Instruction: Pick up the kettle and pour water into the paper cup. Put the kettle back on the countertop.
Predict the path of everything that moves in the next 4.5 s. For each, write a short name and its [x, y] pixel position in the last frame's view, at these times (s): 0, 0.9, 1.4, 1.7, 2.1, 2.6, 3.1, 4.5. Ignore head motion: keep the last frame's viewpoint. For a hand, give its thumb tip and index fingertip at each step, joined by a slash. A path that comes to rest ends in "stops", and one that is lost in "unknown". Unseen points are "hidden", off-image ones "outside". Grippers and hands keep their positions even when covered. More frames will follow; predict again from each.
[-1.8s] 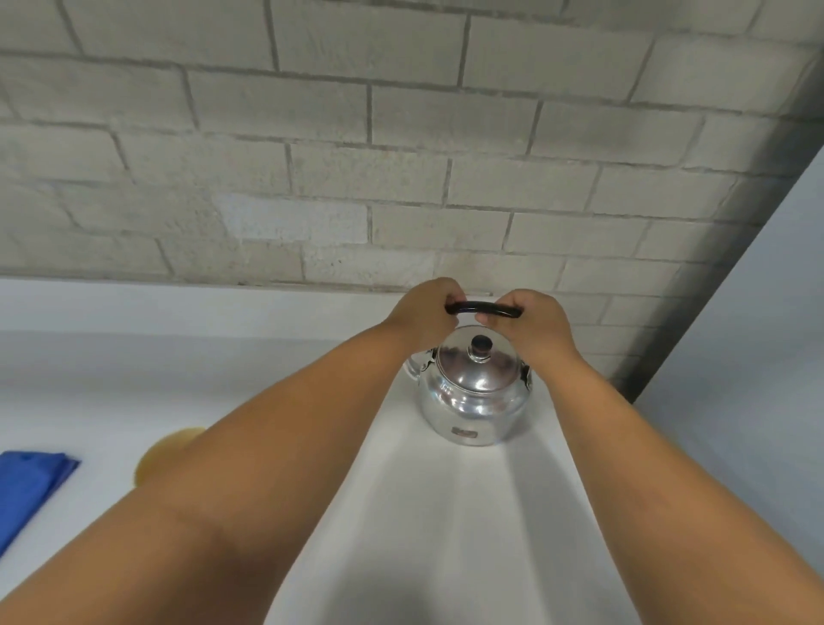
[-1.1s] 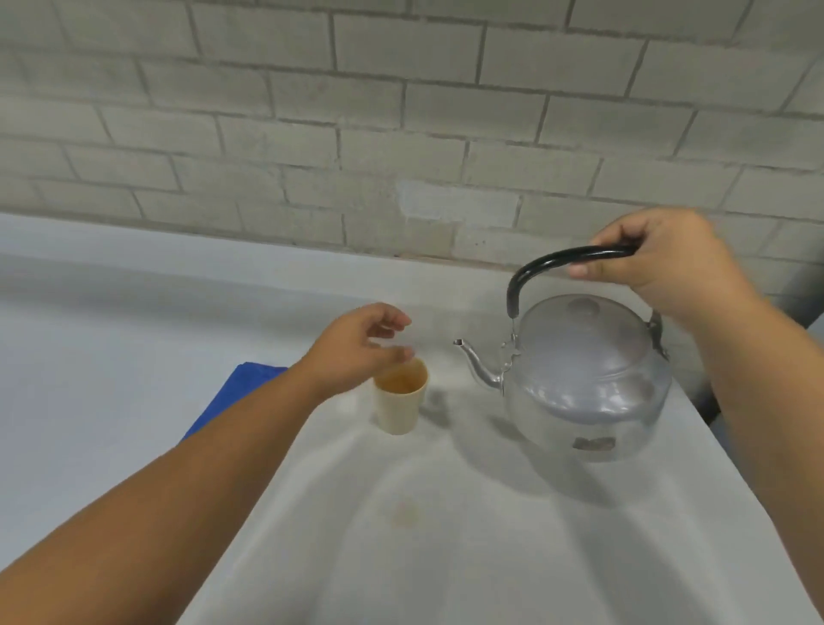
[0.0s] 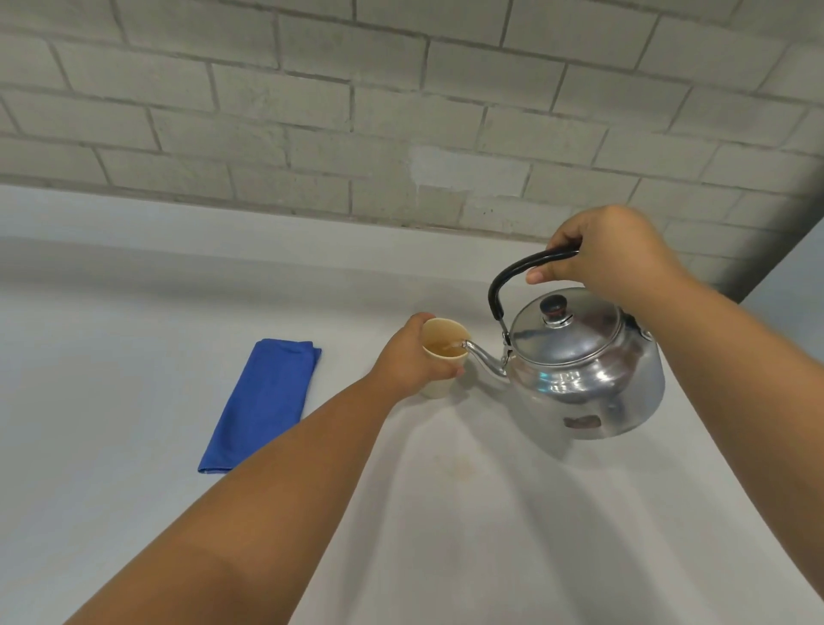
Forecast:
silver kettle with black handle: [579, 361] [589, 355] [590, 353] [588, 352] [591, 346] [600, 341] [651, 320] [615, 302]
left hand: [466, 367]/[439, 319] [466, 368]/[440, 319] [466, 369]/[439, 319] [466, 371]/[440, 320] [465, 370]/[441, 320] [487, 343]/[429, 275] [644, 254]/[635, 252] [612, 253]/[609, 251]
right hand: [519, 279]/[539, 262] [524, 272]/[547, 256] [524, 271]/[548, 256] [524, 270]/[546, 255] [527, 267]/[548, 253] [585, 268]/[610, 256] [661, 249]/[682, 241] [637, 251]/[632, 242]

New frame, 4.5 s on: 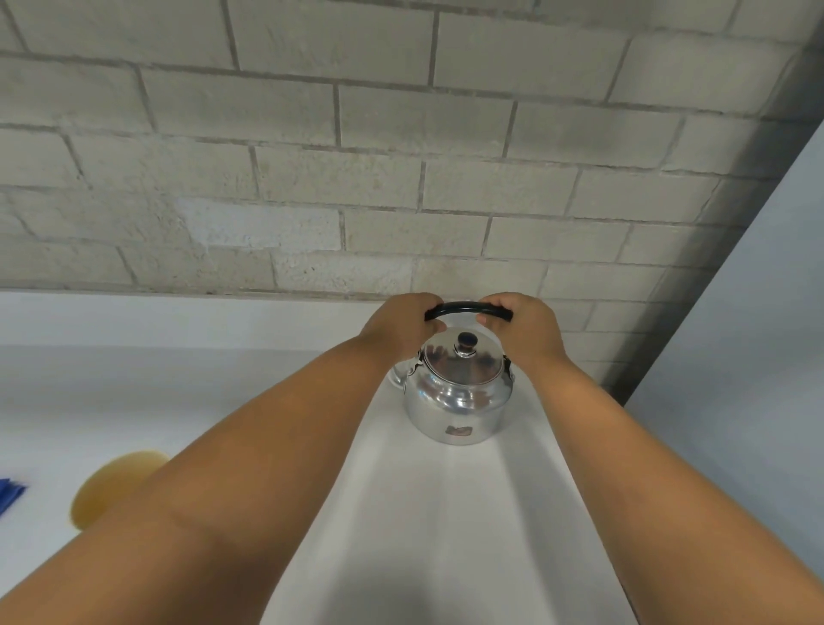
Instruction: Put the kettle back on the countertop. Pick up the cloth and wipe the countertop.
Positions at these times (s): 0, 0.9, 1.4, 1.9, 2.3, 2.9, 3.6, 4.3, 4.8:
folded blue cloth: [9, 495] [9, 495] [21, 547] outside outside outside outside outside outside
left hand: [444, 322]/[442, 318] outside outside outside outside outside outside stops
right hand: [479, 316]/[477, 303] outside outside outside outside outside/[196, 598] outside/[95, 617] outside/[10, 578] outside/[24, 583]

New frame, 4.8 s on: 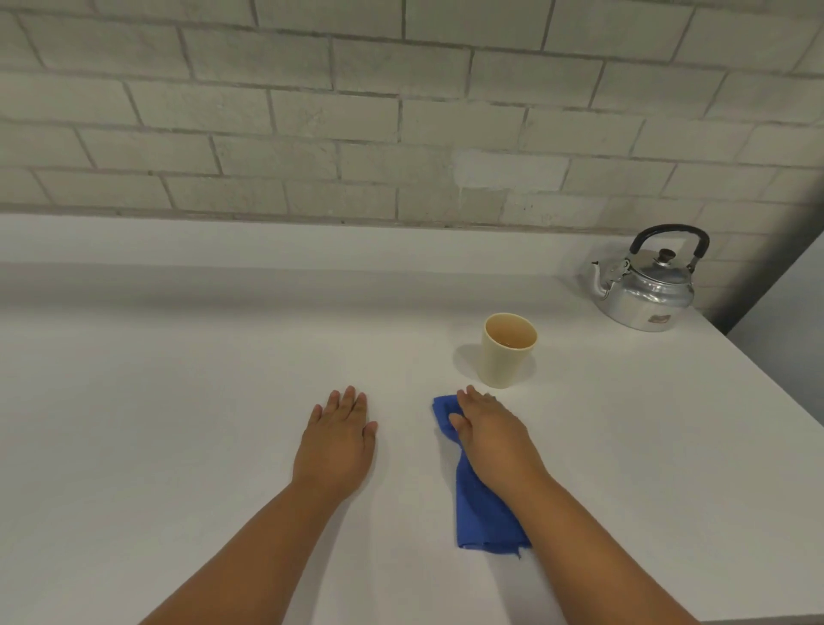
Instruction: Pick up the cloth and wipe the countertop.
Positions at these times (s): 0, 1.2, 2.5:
folded blue cloth: [479, 479] [491, 463] [306, 433]
left hand: [367, 418]/[357, 388] [480, 491]/[472, 507] [330, 487]/[320, 456]
right hand: [458, 410]/[460, 384] [468, 391]/[463, 394] [293, 380]/[290, 385]

